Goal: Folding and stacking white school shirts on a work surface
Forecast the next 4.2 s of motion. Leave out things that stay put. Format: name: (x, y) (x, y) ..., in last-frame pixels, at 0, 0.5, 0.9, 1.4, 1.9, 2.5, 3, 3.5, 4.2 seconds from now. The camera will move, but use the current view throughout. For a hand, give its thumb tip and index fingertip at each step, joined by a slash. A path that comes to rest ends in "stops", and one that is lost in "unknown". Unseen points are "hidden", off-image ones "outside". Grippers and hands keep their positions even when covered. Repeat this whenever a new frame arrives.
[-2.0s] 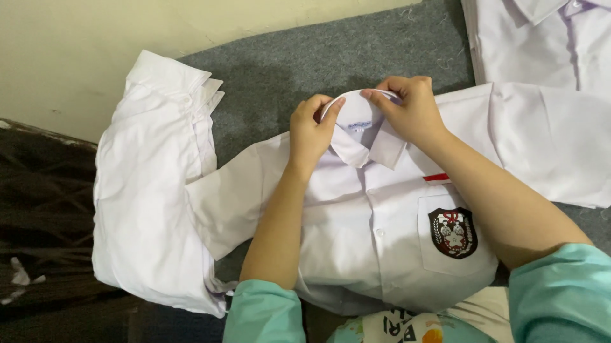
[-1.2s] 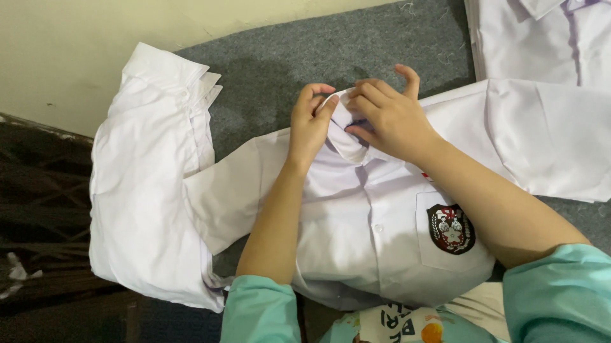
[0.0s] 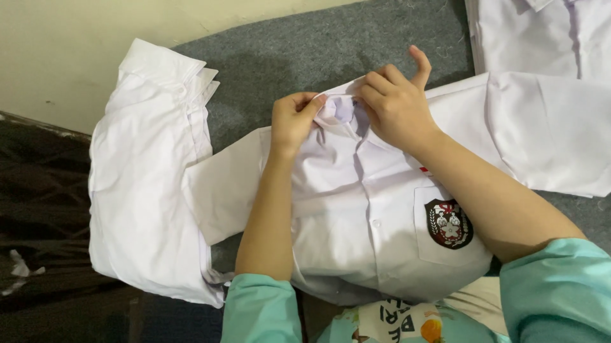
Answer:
left hand: (323, 98)/(325, 99) (322, 96)/(327, 89) (318, 99)/(321, 102) (317, 87)/(324, 91) (328, 85)/(334, 95) (343, 94)/(325, 88) (345, 131)/(344, 99) (340, 112)/(346, 95) (342, 109)/(340, 88)
right hand: (362, 87)/(369, 97) (375, 83)/(375, 87) (332, 140)/(345, 130) (336, 134)/(345, 141) (347, 112)/(349, 104) (355, 95)/(357, 91) (379, 73)/(376, 76) (365, 88)/(368, 88) (341, 131)/(348, 130)

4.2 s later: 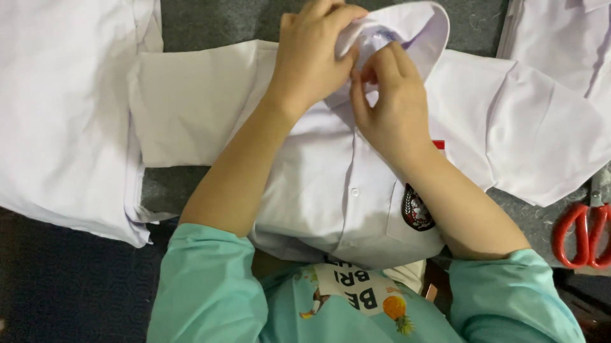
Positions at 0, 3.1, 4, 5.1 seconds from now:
left hand: (357, 45)/(365, 16) (361, 22)/(342, 46) (391, 60)/(355, 80) (413, 53)/(392, 62)
right hand: (356, 74)/(366, 74) (409, 10)/(443, 59) (386, 37)/(392, 56) (407, 14)/(422, 41)

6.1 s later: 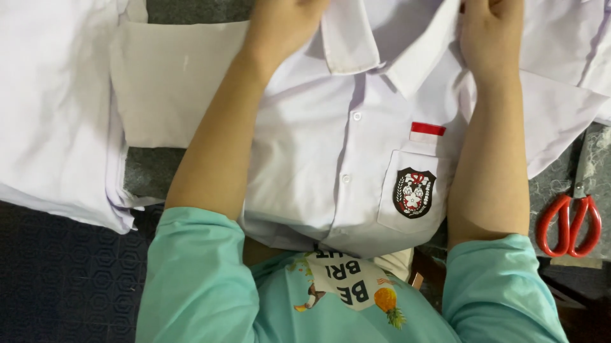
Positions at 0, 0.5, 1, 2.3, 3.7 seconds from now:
right hand: outside/(492, 23) outside/(494, 14) outside/(443, 30) (409, 16)/outside (388, 23)/(386, 15)

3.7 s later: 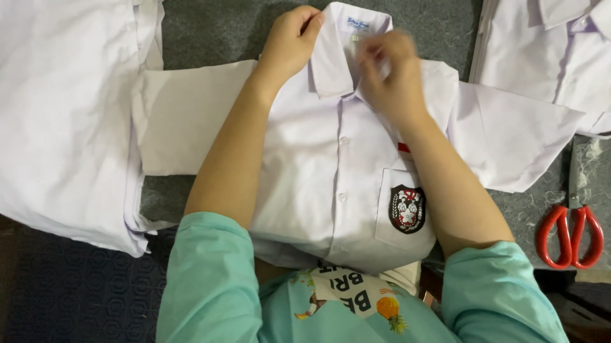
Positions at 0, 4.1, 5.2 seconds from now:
left hand: (322, 15)/(325, 23) (108, 60)/(89, 70) (165, 159)/(161, 163)
right hand: (370, 54)/(367, 48) (568, 132)/(554, 148) (594, 149)/(602, 145)

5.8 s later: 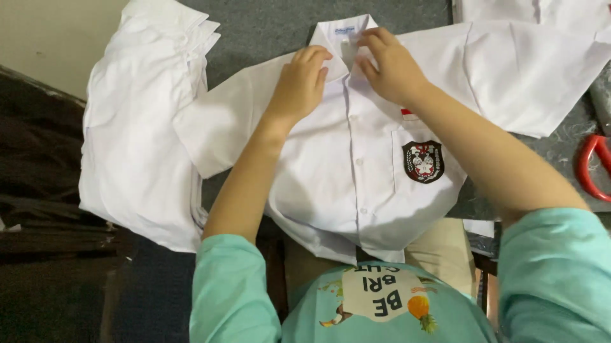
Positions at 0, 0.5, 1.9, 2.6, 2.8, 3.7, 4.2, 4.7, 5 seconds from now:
white short-sleeved school shirt with badge: (357, 151) (353, 138) (355, 139) (354, 141) (356, 140) (358, 142) (359, 148) (359, 147) (359, 141)
left hand: (323, 71)/(331, 58) (337, 78)/(334, 45) (330, 88)/(333, 77) (330, 90)/(333, 85) (329, 90)/(320, 97) (372, 95)/(373, 70) (381, 104)/(380, 84) (380, 107)/(381, 89) (372, 101)/(368, 66)
right hand: (360, 58)/(356, 44) (344, 52)/(346, 35) (336, 66)/(346, 67) (376, 73)/(390, 71) (371, 74)/(390, 72) (372, 31)/(375, 12) (380, 36)/(383, 26) (378, 20)/(379, 21) outside

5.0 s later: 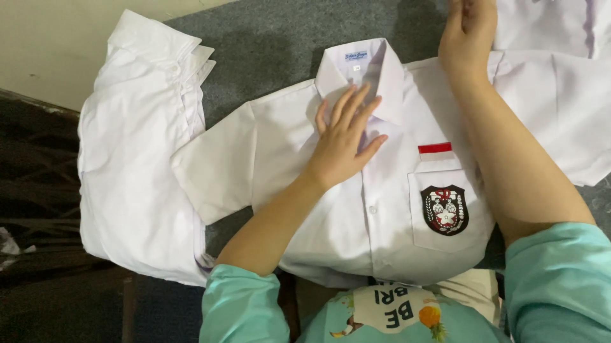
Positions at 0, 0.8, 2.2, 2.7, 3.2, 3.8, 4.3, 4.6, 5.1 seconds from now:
white short-sleeved school shirt with badge: (370, 181) (371, 180) outside (339, 139) (323, 129) (313, 181) (316, 175) (310, 164) (319, 158)
left hand: (385, 138)/(380, 101) (291, 97)/(282, 92) outside (115, 151)/(125, 146) (264, 232)/(263, 245) (179, 287)/(183, 277) (180, 173)/(169, 166) (209, 93)/(188, 84) (215, 69)/(191, 64)
right hand: outside/(454, 4) (409, 57)/(423, 58) unknown

